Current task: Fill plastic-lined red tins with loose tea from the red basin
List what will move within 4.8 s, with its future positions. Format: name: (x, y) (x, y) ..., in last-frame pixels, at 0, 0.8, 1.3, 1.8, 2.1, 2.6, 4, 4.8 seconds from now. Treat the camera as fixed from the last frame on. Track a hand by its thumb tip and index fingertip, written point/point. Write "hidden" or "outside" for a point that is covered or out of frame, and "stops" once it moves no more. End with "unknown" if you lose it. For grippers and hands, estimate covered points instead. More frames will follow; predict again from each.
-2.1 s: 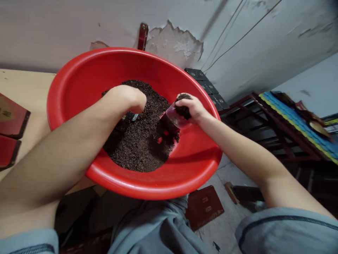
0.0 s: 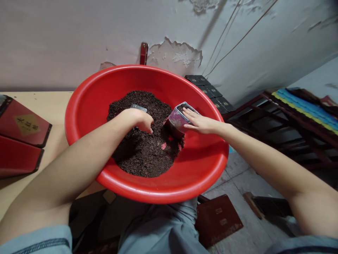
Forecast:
small dark metal scoop tin: (137, 110) (137, 110) (137, 110) (137, 110) (137, 110) hidden (136, 126) (133, 127)
left hand: (150, 133)/(151, 127) (150, 134)/(152, 127) (149, 135)/(150, 129) (150, 130)/(154, 128) (177, 111)/(180, 118) (168, 113)/(168, 117) (148, 120)/(153, 116) (152, 124)/(150, 116)
right hand: (184, 127)/(180, 112) (192, 108)/(183, 106) (192, 114)/(180, 111) (189, 114)/(179, 111) (187, 116)/(178, 113) (198, 118)/(187, 119) (155, 170)/(141, 152) (137, 151)/(133, 146)

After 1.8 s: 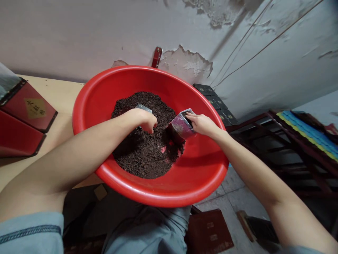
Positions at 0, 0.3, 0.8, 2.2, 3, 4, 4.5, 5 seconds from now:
small dark metal scoop tin: (143, 110) (143, 110) hidden (139, 125) (137, 125) hidden hidden (135, 125)
left hand: (153, 131)/(157, 129) (182, 116)/(184, 123) (174, 116)/(172, 121) (153, 121)/(158, 118) (156, 125)/(154, 117) (152, 125)/(156, 121) (152, 125)/(151, 121) (150, 122)/(152, 117)
right hand: (193, 120)/(184, 116) (191, 122)/(183, 118) (201, 126)/(190, 126) (152, 171)/(141, 151) (137, 150)/(133, 145) (139, 165)/(150, 168) (140, 170)/(148, 168) (143, 146)/(152, 150)

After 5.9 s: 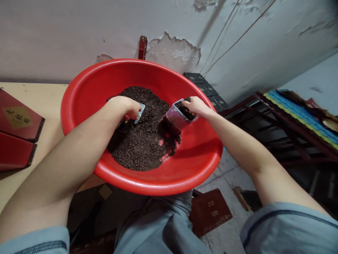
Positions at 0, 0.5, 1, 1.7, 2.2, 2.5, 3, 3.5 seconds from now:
small dark metal scoop tin: (132, 119) (132, 118) (132, 118) (133, 116) (134, 116) (134, 113) (136, 108) (133, 108)
left hand: (134, 120)/(140, 113) (131, 123)/(140, 115) (130, 123)/(140, 115) (132, 124)/(140, 117) (134, 125)/(142, 117) (134, 126)/(141, 119) (136, 124)/(145, 125) unknown
right hand: (182, 102)/(185, 107) (180, 103)/(185, 106) (182, 103)/(185, 103) (190, 89)/(187, 97) (183, 114)/(177, 106) (186, 122)/(180, 111) (179, 121)/(174, 106) (182, 112)/(176, 106)

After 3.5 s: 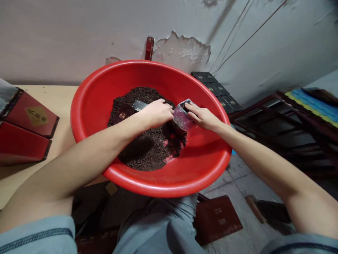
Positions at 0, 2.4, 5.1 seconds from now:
right hand: (188, 113)/(182, 107) (163, 136)/(161, 144) (188, 101)/(190, 102)

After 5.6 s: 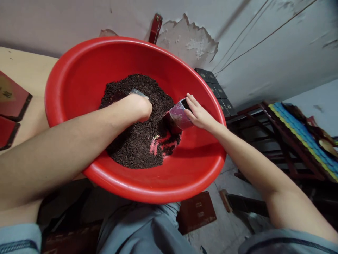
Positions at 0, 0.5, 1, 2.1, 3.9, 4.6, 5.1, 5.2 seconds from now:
right hand: (184, 111)/(182, 97) (186, 121)/(184, 103) (184, 113)/(185, 95) (182, 118)/(182, 97) (147, 167)/(147, 163) (186, 101)/(187, 100) (196, 92)/(194, 97) (195, 96)/(193, 97)

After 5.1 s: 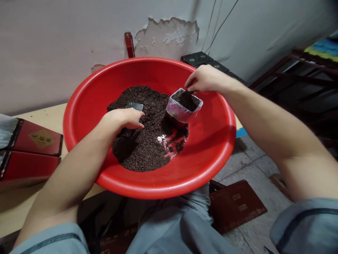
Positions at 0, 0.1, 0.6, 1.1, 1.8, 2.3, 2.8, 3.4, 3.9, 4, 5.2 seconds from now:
plastic-lined red tea tin: (182, 109) (182, 109) (178, 109) (172, 124) (175, 128) (175, 128) (175, 128) (172, 129) (171, 128) (170, 128) (177, 131)
right hand: (182, 84)/(186, 89) (183, 88)/(184, 89) (174, 110)/(182, 84) (170, 131)/(168, 96) (180, 100)/(177, 98) (169, 120)/(165, 107) (171, 115)/(169, 109) (169, 107)/(174, 114) (167, 113)/(174, 116) (167, 113)/(174, 115) (200, 118)/(189, 116)

